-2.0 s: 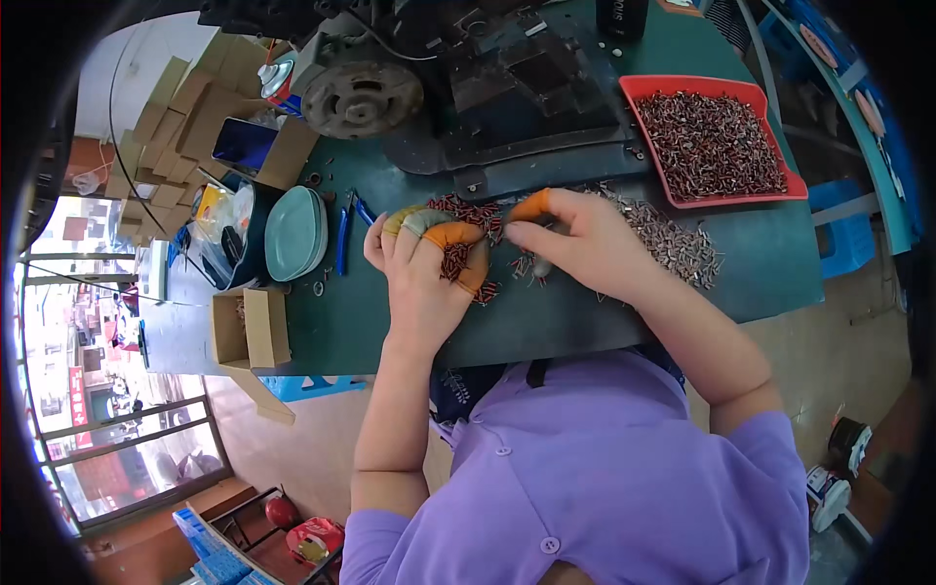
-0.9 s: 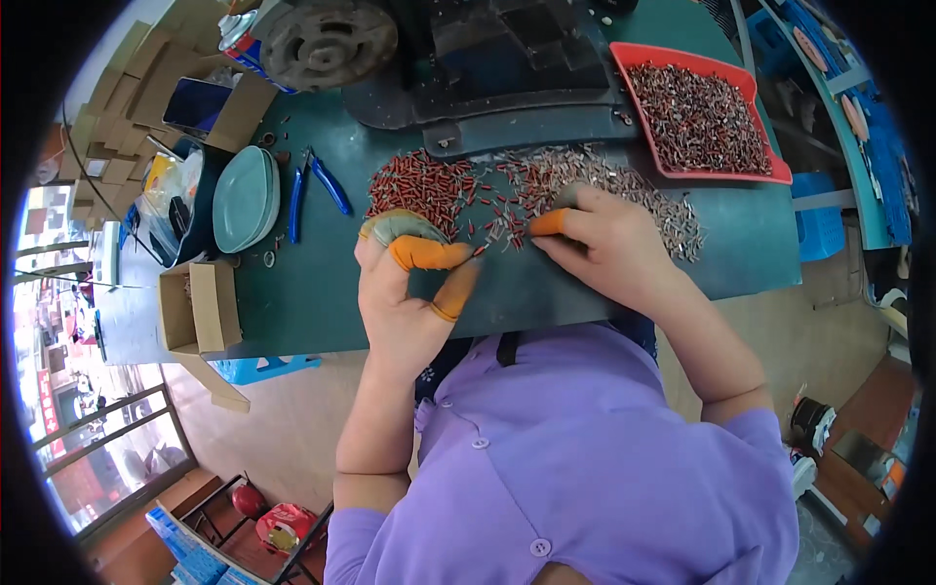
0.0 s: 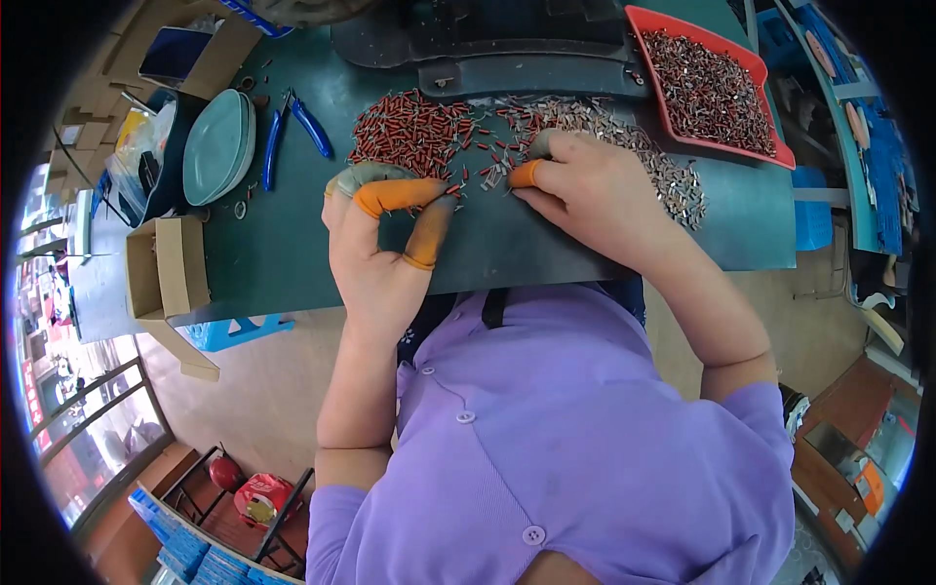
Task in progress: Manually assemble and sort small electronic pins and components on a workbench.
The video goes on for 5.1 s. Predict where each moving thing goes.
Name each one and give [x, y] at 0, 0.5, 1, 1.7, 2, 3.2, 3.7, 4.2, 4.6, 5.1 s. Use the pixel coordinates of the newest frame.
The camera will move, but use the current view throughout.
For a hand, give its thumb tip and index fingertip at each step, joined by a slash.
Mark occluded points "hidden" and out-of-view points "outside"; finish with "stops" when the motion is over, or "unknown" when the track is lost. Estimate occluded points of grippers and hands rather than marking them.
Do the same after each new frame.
small red sleeved pin: [453, 189] [434, 190] [470, 145] [535, 102] [542, 88] hidden hidden hidden hidden hidden
left hand: [435, 207]/[426, 188] [433, 211]/[416, 192] [470, 175]/[442, 145] [520, 118]/[507, 90] [526, 105]/[514, 79] outside outside [454, 148]/[452, 124] [443, 155]/[432, 145] [436, 155]/[424, 148]
right hand: [528, 196]/[536, 181] [563, 282]/[557, 259] [550, 207]/[563, 188] [542, 151]/[558, 114] [551, 115]/[549, 112] outside outside [749, 117]/[696, 165] [903, 392]/[799, 443] unknown

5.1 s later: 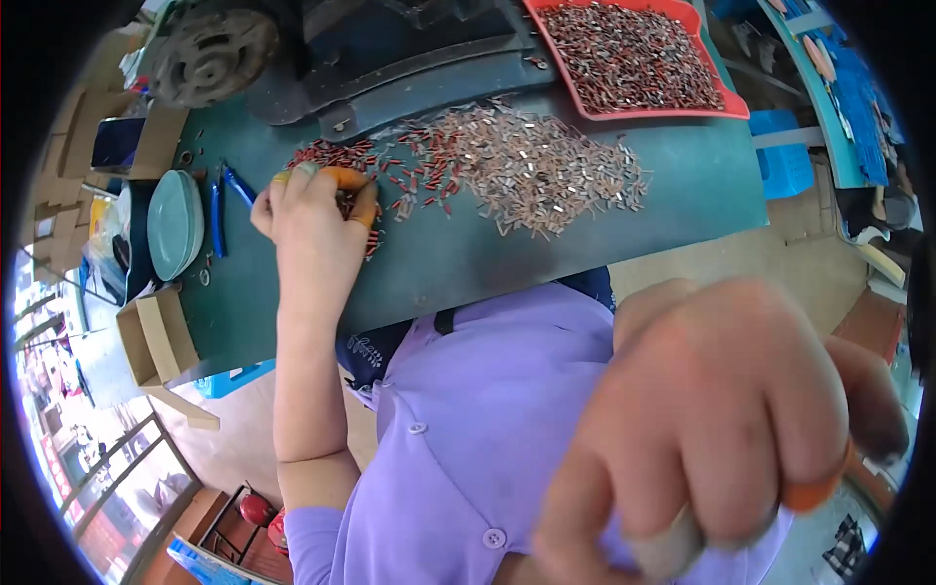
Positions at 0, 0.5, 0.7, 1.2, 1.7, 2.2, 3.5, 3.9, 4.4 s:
small red sleeved pin: hidden hidden hidden [394, 202] [425, 200] [377, 206] [386, 227] [394, 41] outside
left hand: [363, 193]/[351, 189] [372, 207]/[362, 196] [373, 201]/[361, 185] [404, 220]/[373, 193] [414, 223]/[396, 195] [379, 228]/[352, 211] [378, 246]/[362, 233] [383, 70]/[364, 50] outside
right hand: [898, 397]/[765, 442] [411, 178]/[419, 174] [388, 176]/[397, 195] [398, 185]/[401, 201] [422, 174]/[419, 193] [425, 220]/[431, 196] [492, 313]/[475, 301] [467, 11]/outside outside

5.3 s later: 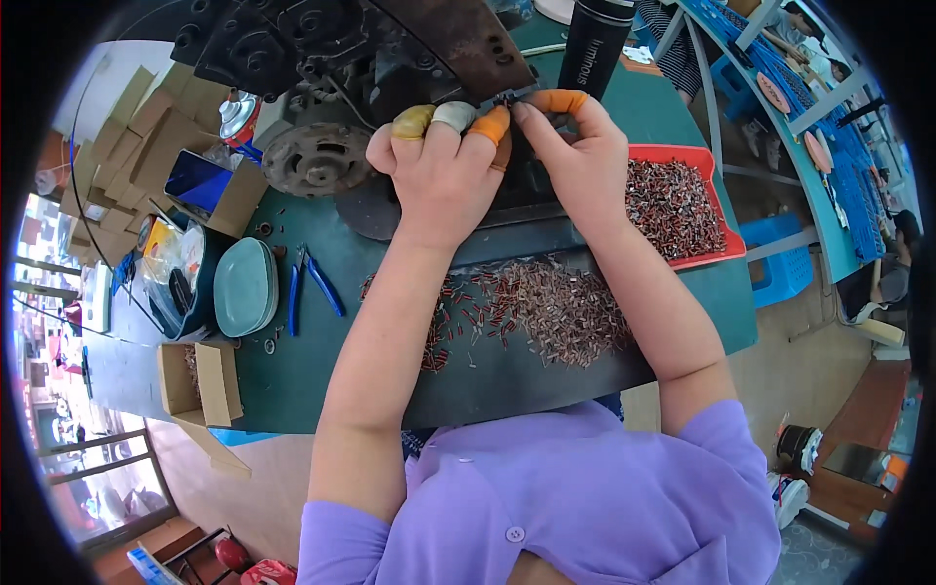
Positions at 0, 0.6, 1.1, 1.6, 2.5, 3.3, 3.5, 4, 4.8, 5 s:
small red sleeved pin: hidden hidden hidden hidden hidden [448, 342] [444, 344] [491, 266] hidden hidden
small silver metal clip: hidden hidden hidden hidden hidden hidden [476, 383] [544, 232] [507, 106] hidden
left hand: [497, 133]/[496, 121] [497, 132]/[481, 132] [460, 264]/[462, 251] [454, 315]/[454, 304] [483, 332]/[478, 316] [445, 352]/[433, 340] [440, 354]/[427, 344] [471, 280]/[474, 269] [495, 128]/[490, 124] [498, 128]/[496, 120]
right hand: [518, 111]/[529, 101] [515, 117]/[525, 106] [629, 184]/[639, 167] [538, 321]/[539, 305] [499, 321]/[495, 324] [484, 391]/[480, 364] [502, 413]/[492, 395] [546, 270]/[554, 253] [518, 115]/[527, 100] [518, 116]/[529, 102]

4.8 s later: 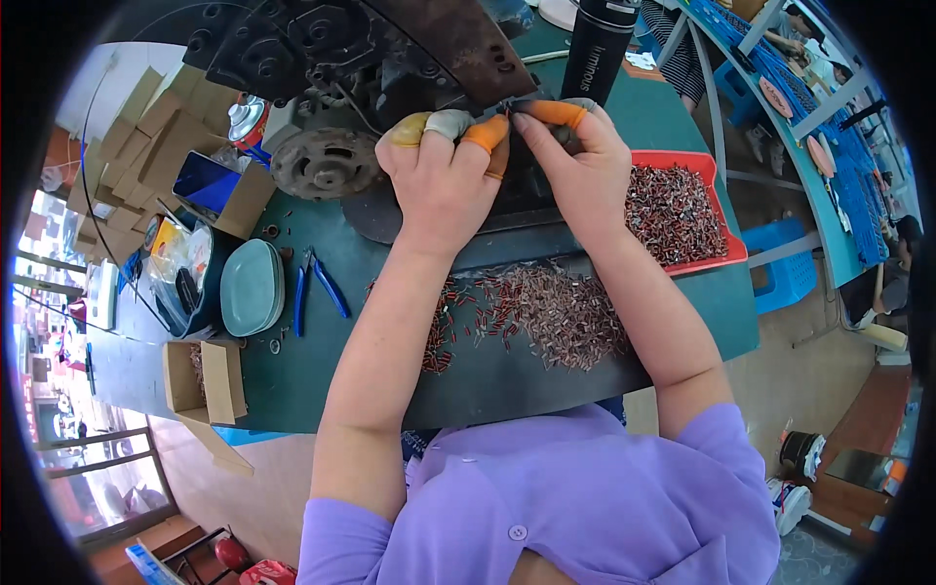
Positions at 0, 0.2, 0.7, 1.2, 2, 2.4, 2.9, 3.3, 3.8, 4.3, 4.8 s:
small silver metal clip: [509, 113] hidden hidden hidden [503, 151] hidden hidden hidden hidden hidden hidden
left hand: [497, 134]/[492, 130] [501, 134]/[499, 126] [502, 135]/[491, 132] [502, 136]/[490, 133] [492, 179]/[482, 186] [442, 307]/[444, 292] [457, 320]/[458, 306] [474, 339]/[471, 322] [449, 348]/[435, 336] [443, 359]/[428, 350] [450, 362]/[440, 353]
right hand: [520, 121]/[529, 106] [520, 122]/[530, 108] [518, 116]/[527, 104] [520, 119]/[531, 109] [522, 161]/[521, 148] [639, 242]/[645, 222] [533, 319]/[533, 304] [494, 319]/[490, 326] [494, 336]/[497, 323] [520, 362]/[527, 346] [530, 397]/[529, 376]

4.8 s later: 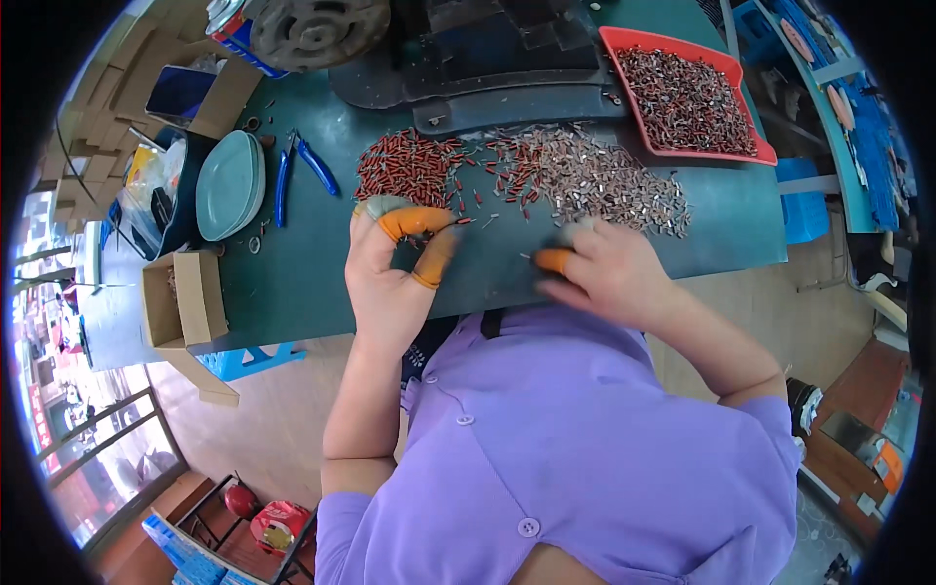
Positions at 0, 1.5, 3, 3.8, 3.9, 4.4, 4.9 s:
left hand: [457, 237]/[445, 223] [513, 0]/outside [459, 174]/[462, 156] [485, 193]/[476, 160] [484, 190]/[476, 160] [443, 197]/[423, 181] [443, 199]/[430, 179]
right hand: [550, 285]/[549, 259] outside [664, 102]/[669, 87] [496, 170]/[489, 180] [497, 167]/[490, 175] [508, 250]/[507, 228] [567, 309]/[571, 292]

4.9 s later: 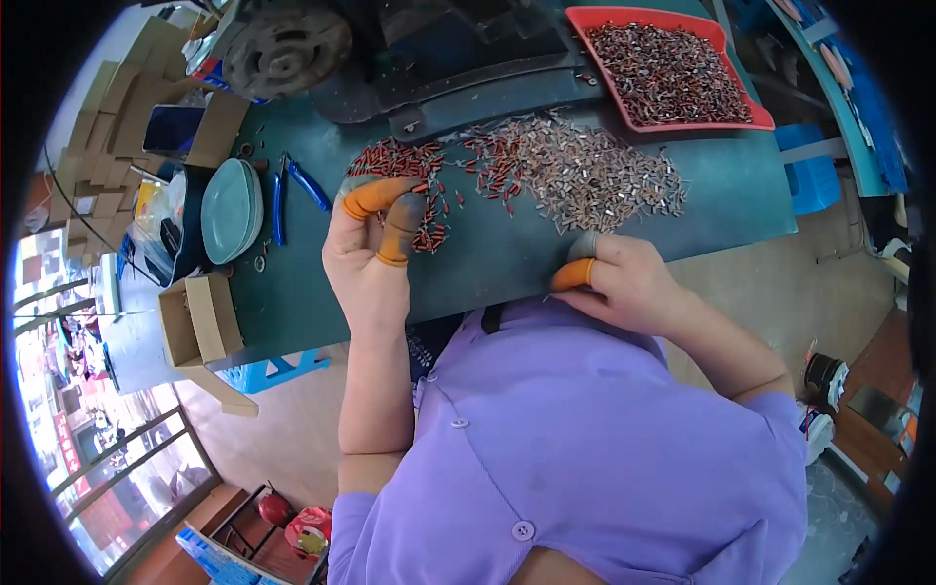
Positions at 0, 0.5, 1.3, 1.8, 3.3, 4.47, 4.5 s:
small red sleeved pin: [420, 187] [460, 103] hidden hidden hidden hidden hidden
small silver metal clip: [547, 297] [538, 51] outside outside outside hidden hidden
left hand: [420, 203]/[405, 185] [448, 124]/[431, 104] outside outside [493, 22]/[472, 9] outside outside
right hand: [565, 299]/[566, 282] [567, 65]/[574, 47] outside outside outside outside outside

